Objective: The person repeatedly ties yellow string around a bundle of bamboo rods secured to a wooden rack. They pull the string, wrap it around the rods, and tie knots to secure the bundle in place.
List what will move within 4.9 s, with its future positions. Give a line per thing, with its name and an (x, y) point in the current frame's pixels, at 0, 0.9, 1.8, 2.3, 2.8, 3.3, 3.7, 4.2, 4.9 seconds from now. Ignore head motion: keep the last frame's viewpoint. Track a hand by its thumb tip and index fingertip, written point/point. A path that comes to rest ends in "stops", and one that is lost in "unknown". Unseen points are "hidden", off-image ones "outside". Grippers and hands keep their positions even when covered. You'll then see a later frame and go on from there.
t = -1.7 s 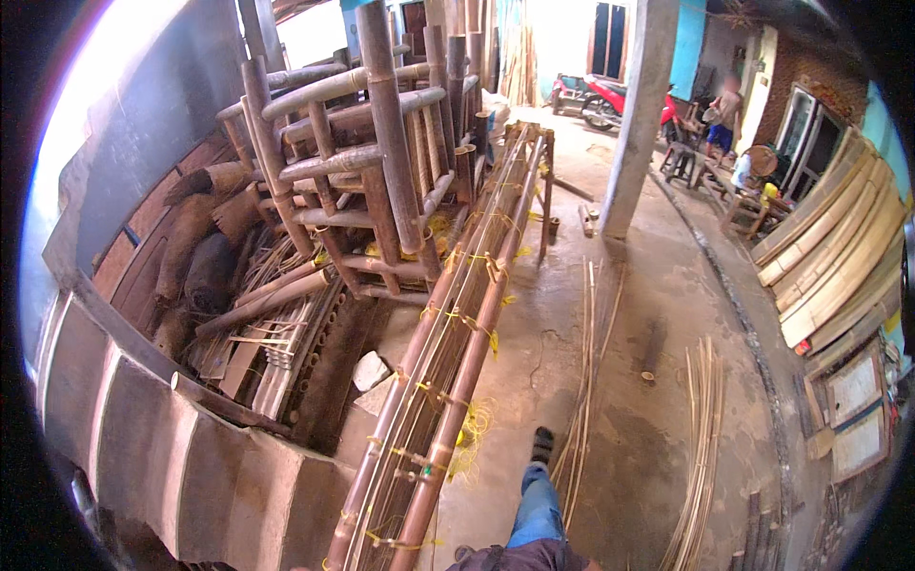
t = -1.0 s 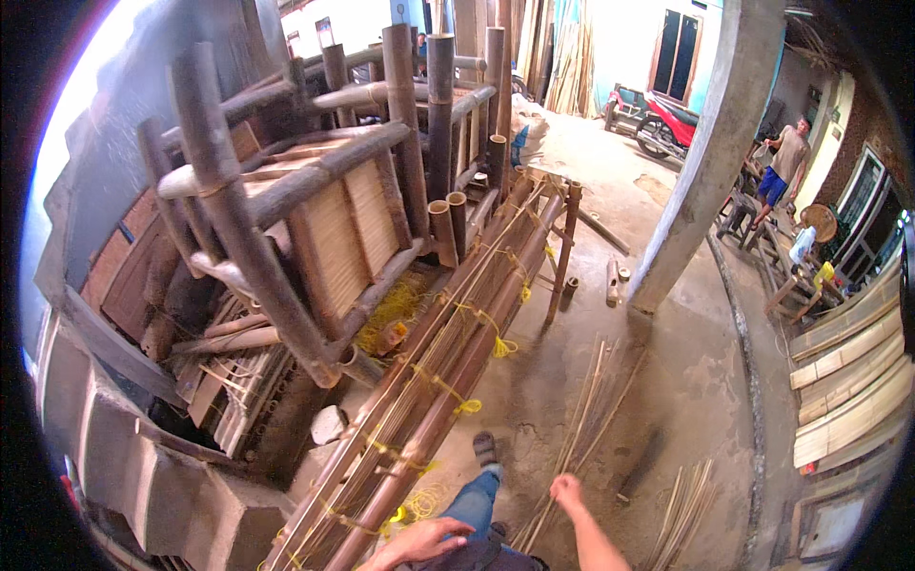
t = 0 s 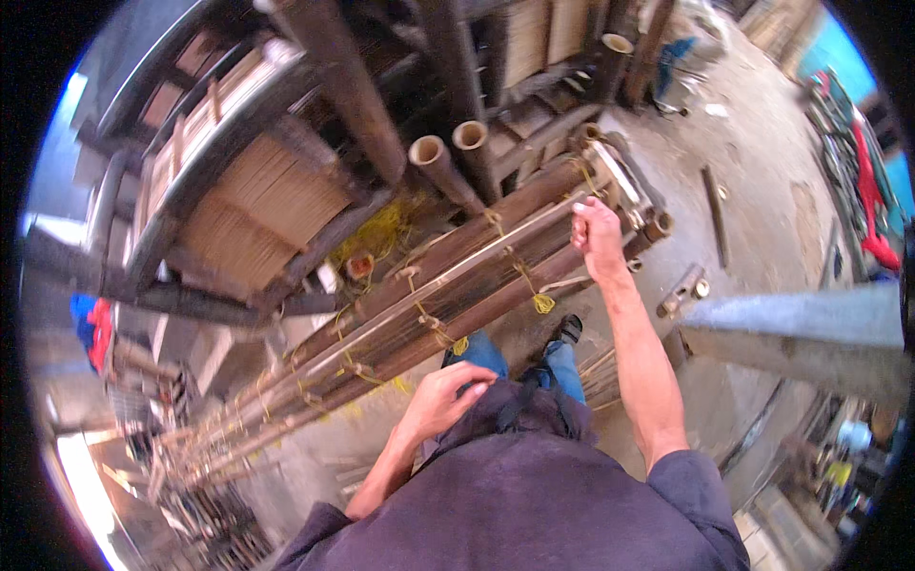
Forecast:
long thin bamboo strip: (422, 293) (321, 289) (495, 260) (483, 251) (388, 282) (461, 239) stops
yellow string with bundled ends: (520, 266) (520, 266) (477, 314) (513, 305) (525, 290) (468, 273) (512, 298) (513, 267) (510, 248)
left hand: (486, 392)/(494, 381) (455, 280)/(445, 290) (470, 268)/(472, 258) (486, 273)/(488, 261) (511, 266)/(511, 258) (515, 259)/(513, 253) (499, 248)/(501, 250) (481, 183)/(471, 196) (484, 189)/(481, 189)
right hand: (575, 206)/(572, 207) (627, 142)/(609, 168) (493, 340)/(497, 326) (525, 323)/(525, 311) (533, 330)/(535, 334) (440, 179)/(463, 179) (502, 348)/(512, 346) (591, 337)/(589, 321) (632, 303)/(626, 297)

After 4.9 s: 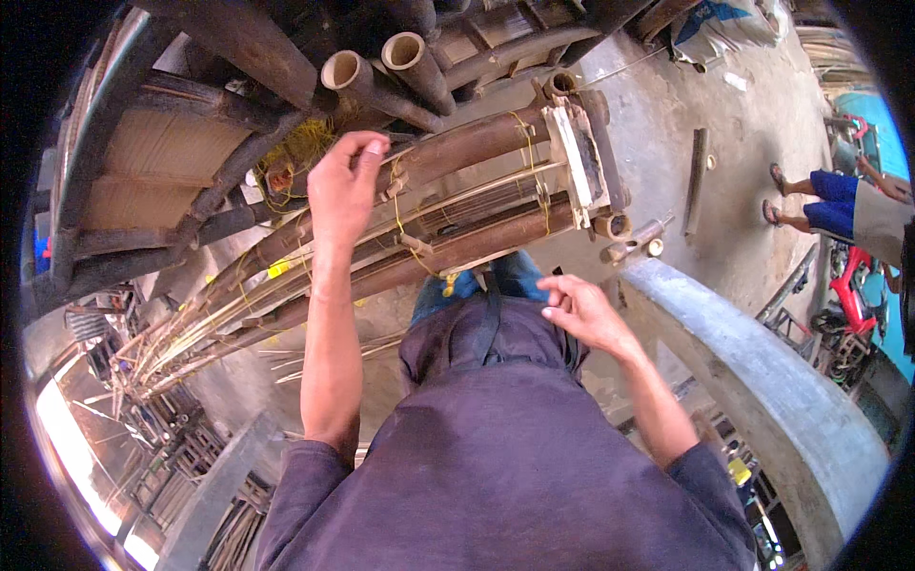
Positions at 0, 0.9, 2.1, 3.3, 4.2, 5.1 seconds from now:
yellow string with bundled ends: (536, 174) (579, 245) (559, 169) (559, 169) (559, 169) hidden
yellow string with bundled ends: (306, 269) (306, 269) (267, 283) (295, 211) (247, 310) (247, 310)
yellow string with bundled ends: hidden hidden (275, 291) (275, 291) (278, 312) (285, 230)
left hand: (388, 142)/(389, 137) (522, 180)/(512, 183) (314, 268)/(316, 255) (284, 171)/(297, 164) (249, 305)/(249, 285) (277, 283)/(277, 280)
right hand: (548, 301)/(544, 290) (513, 190)/(500, 177) (280, 307)/(282, 298) (353, 243)/(345, 235) (290, 347)/(297, 337) (270, 191)/(279, 186)

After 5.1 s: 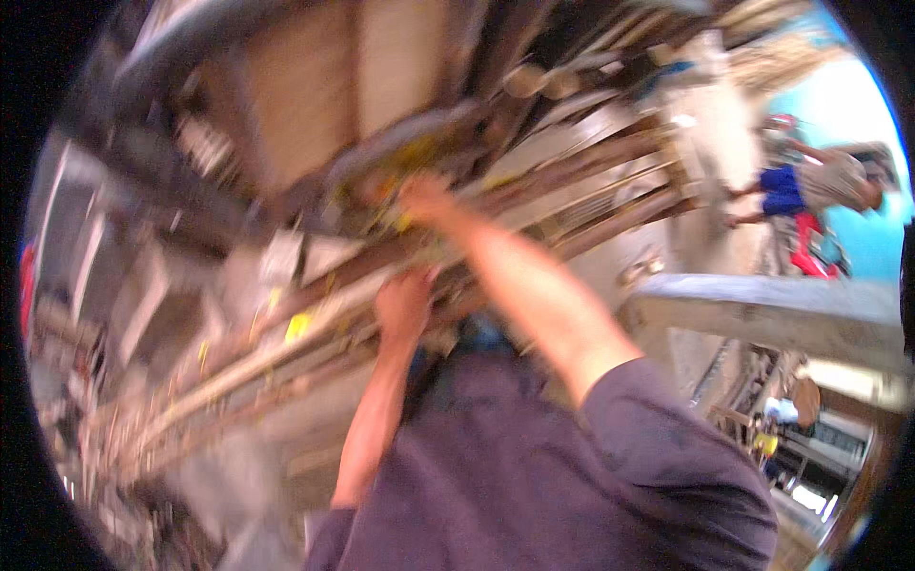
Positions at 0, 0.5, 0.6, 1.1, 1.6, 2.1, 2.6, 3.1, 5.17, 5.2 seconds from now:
yellow string with bundled ends: (415, 228) (446, 260) (434, 271) (362, 311) (457, 262) (457, 262) (457, 262) hidden hidden hidden
yellow string with bundled ends: hidden hidden hidden hidden (274, 326) (351, 324) stops
yellow string with bundled ends: hidden hidden hidden hidden hidden hidden (271, 366) (285, 383) (164, 408) (156, 406)
left hand: (428, 273)/(418, 277) (425, 182)/(430, 204) (410, 167)/(412, 184) (354, 224)/(353, 206) (359, 313)/(357, 308) (335, 279)/(346, 286) (283, 244)/(293, 244) (258, 371)/(262, 355) (287, 373)/(286, 356) (287, 370)/(286, 355)
right hand: (393, 187)/(399, 187) (434, 357)/(443, 356) (446, 357)/(456, 355) (399, 376)/(398, 354) (281, 274)/(285, 251) (366, 396)/(360, 391) (375, 309)/(363, 299) (332, 415)/(339, 399) (226, 419)/(226, 410) (216, 411)/(214, 399)

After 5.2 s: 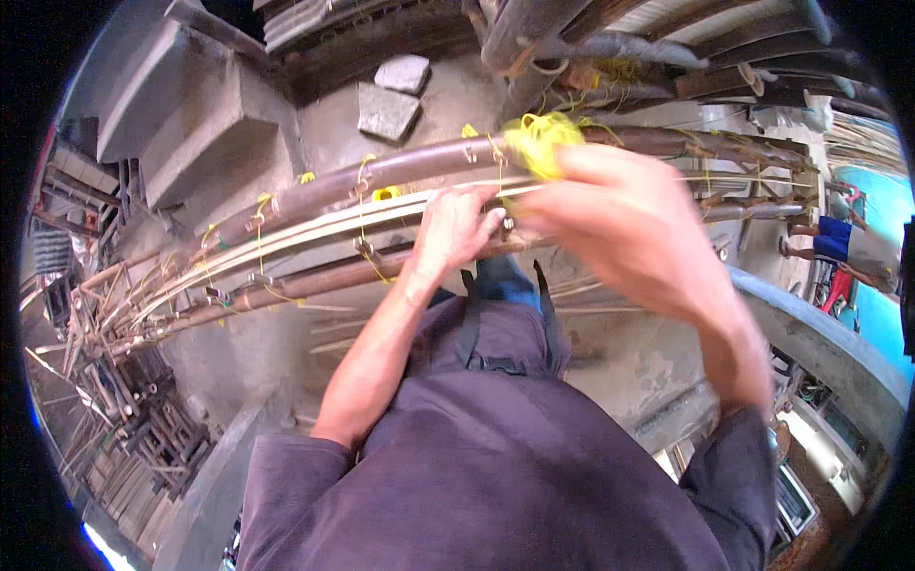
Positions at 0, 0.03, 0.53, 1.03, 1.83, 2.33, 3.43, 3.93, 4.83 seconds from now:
yellow string with bundled ends: (532, 160) (475, 148) (500, 210) (497, 188) (501, 193) (504, 196) hidden hidden hidden
yellow string with bundled ends: (362, 217) (362, 217) (362, 217) (347, 190) (331, 158) (368, 222) (287, 252) hidden hidden
yellow string with bundled ends: hidden hidden hidden hidden (282, 233) hidden (306, 258) (286, 203) (306, 210)
left hand: (492, 207)/(489, 187) (493, 204)/(489, 187) (487, 195)/(478, 195) (485, 94)/(478, 106) (380, 216)/(377, 215) (365, 146)/(367, 166) (223, 233)/(232, 221) (283, 235)/(285, 226) (248, 146)/(259, 145)
right hand: (535, 234)/(528, 219) (500, 216)/(493, 196) (483, 234)/(476, 223) (480, 300)/(465, 283) (325, 140)/(340, 115) (352, 300)/(350, 293) (298, 307)/(306, 297) (251, 168)/(268, 154) (283, 345)/(276, 315)

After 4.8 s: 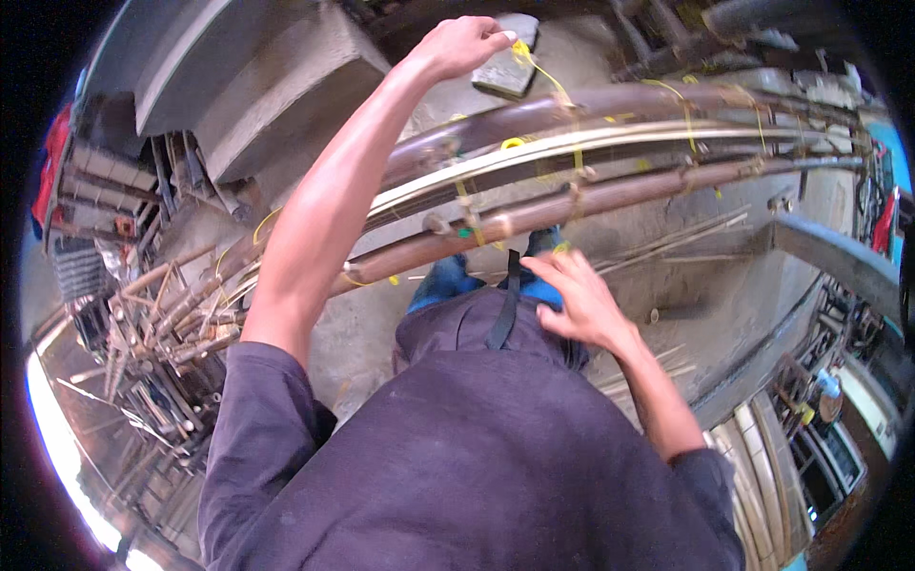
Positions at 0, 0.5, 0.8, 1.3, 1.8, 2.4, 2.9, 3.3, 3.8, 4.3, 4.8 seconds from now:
yellow string with bundled ends: (575, 128) (569, 138) (565, 147) (565, 147) (565, 147) hidden hidden hidden hidden hidden hidden
yellow string with bundled ends: (462, 193) (347, 151) (426, 134) (449, 201) (454, 181) (454, 181) (454, 181) (454, 181) hidden hidden hidden
yellow string with bundled ends: hidden (325, 240) (325, 240) (325, 240) (325, 240) (296, 227) (331, 237) (325, 241) stops
yellow string with bundled ends: hidden (264, 272) (264, 272) (264, 272) (264, 272) (264, 272) (264, 272) (264, 272) (207, 263) (281, 273) (253, 274)
left hand: (510, 41)/(499, 51) (462, 182)/(457, 167) (463, 173)/(456, 178) (447, 80)/(440, 106) (285, 134)/(297, 128) (347, 229)/(347, 221) (327, 183)/(341, 194) (281, 144)/(290, 141) (289, 260)/(291, 258) (269, 257)/(278, 256) (230, 179)/(242, 171)
right hand: (541, 295)/(527, 257) (352, 176)/(344, 161) (423, 96)/(426, 97) (451, 287)/(450, 280) (455, 311)/(453, 292) (277, 183)/(285, 155) (343, 317)/(341, 311) (339, 369)/(335, 320) (191, 259)/(187, 241) (287, 326)/(293, 318) (264, 318)/(261, 307)

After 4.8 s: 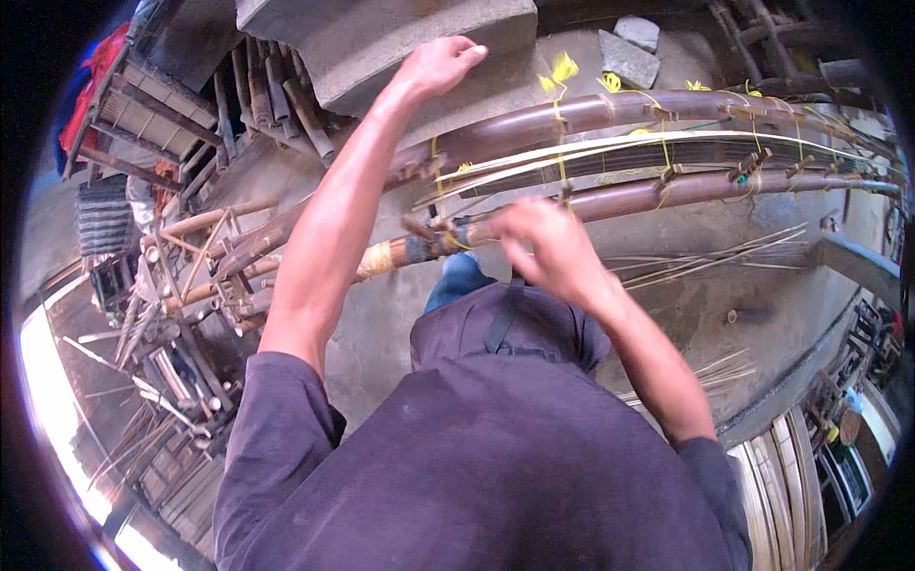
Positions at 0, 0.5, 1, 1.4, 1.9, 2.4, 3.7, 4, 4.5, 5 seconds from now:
long thin bamboo strip: hidden hidden hidden hidden hidden (666, 329) (715, 292) (839, 364) (842, 156) (858, 146)
yellow string with bundled ends: (437, 186) (482, 211) (420, 127) (394, 88) (413, 201) (378, 191) hidden hidden hidden hidden
left hand: (489, 50)/(484, 54) (457, 210)/(458, 198) (467, 195)/(461, 198) (453, 190)/(450, 193) (415, 86)/(407, 98) (395, 75)/(391, 68) (714, 205)/(718, 177) (651, 360)/(641, 348) (643, 122)/(631, 118) (687, 99)/(668, 84)
right hand: (508, 237)/(504, 221) (469, 266)/(476, 258) (410, 103)/(432, 98) (393, 105)/(403, 132) (414, 306)/(424, 308) (561, 398)/(563, 390) (625, 321)/(619, 322) (797, 313)/(802, 321) (579, 313)/(579, 315) (634, 293)/(628, 295)

